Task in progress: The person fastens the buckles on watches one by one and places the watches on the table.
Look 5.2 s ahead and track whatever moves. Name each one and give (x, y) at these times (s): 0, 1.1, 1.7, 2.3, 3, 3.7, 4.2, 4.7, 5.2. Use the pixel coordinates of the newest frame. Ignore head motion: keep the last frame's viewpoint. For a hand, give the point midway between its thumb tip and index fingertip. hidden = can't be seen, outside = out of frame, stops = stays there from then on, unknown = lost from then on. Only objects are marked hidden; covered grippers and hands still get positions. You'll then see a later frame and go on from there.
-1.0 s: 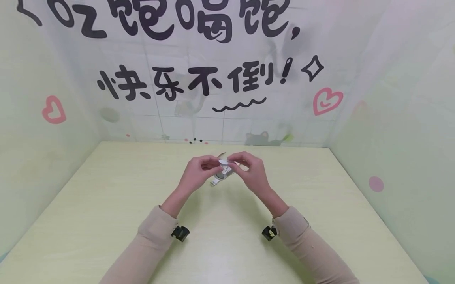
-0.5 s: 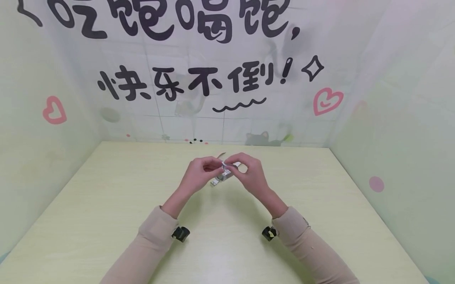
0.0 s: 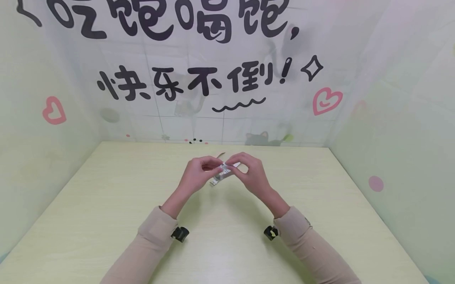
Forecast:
pale mint watch with square face: (223, 171) (218, 172) (219, 171) (221, 171) (219, 166) (217, 165) (213, 164) (204, 164) (191, 165)
left hand: (217, 166) (214, 165) (214, 165) (216, 163) (209, 159) (205, 160) (201, 162) (191, 161) (178, 163)
right hand: (221, 165) (220, 167) (220, 167) (221, 164) (220, 165) (217, 164) (213, 161) (203, 160) (190, 162)

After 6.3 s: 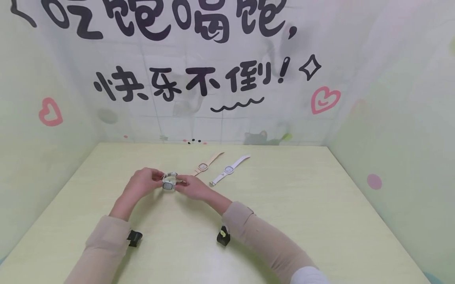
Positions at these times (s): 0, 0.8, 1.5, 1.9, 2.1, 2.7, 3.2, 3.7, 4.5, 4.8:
left hand: (158, 179) (157, 182) (172, 175) (182, 172) (187, 172) (201, 173) (210, 174) (217, 174) (215, 180) (214, 181)
right hand: (169, 181) (173, 178) (195, 166) (204, 164) (208, 163) (220, 162) (227, 160) (232, 158) (232, 159) (229, 161)

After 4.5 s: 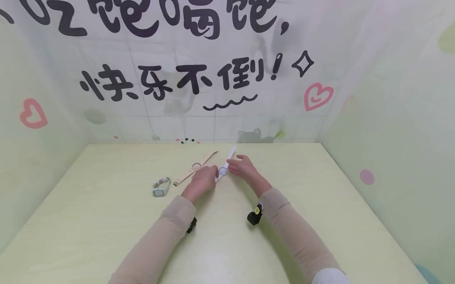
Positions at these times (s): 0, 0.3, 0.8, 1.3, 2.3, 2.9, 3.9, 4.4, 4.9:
left hand: (209, 180) (208, 181) (205, 177) (205, 175) (206, 165) (195, 152) (197, 150) stops
right hand: (226, 158) (223, 161) (225, 150) (223, 145) (219, 147) (217, 149) (216, 156) stops

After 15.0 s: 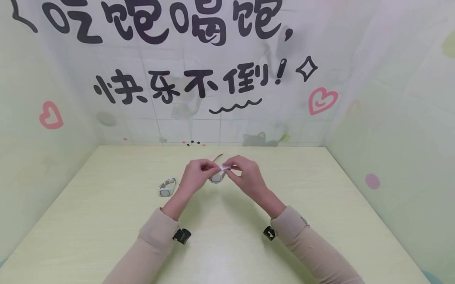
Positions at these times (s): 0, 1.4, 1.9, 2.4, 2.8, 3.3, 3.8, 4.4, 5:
lavender-white watch: (218, 174) (216, 172) (214, 170) (215, 171) (215, 173) (212, 172) (184, 160) (164, 168) (158, 177)
left hand: (213, 169) (203, 172) (202, 168) (203, 166) (208, 164) (204, 165) (173, 154) (154, 162) (148, 172)

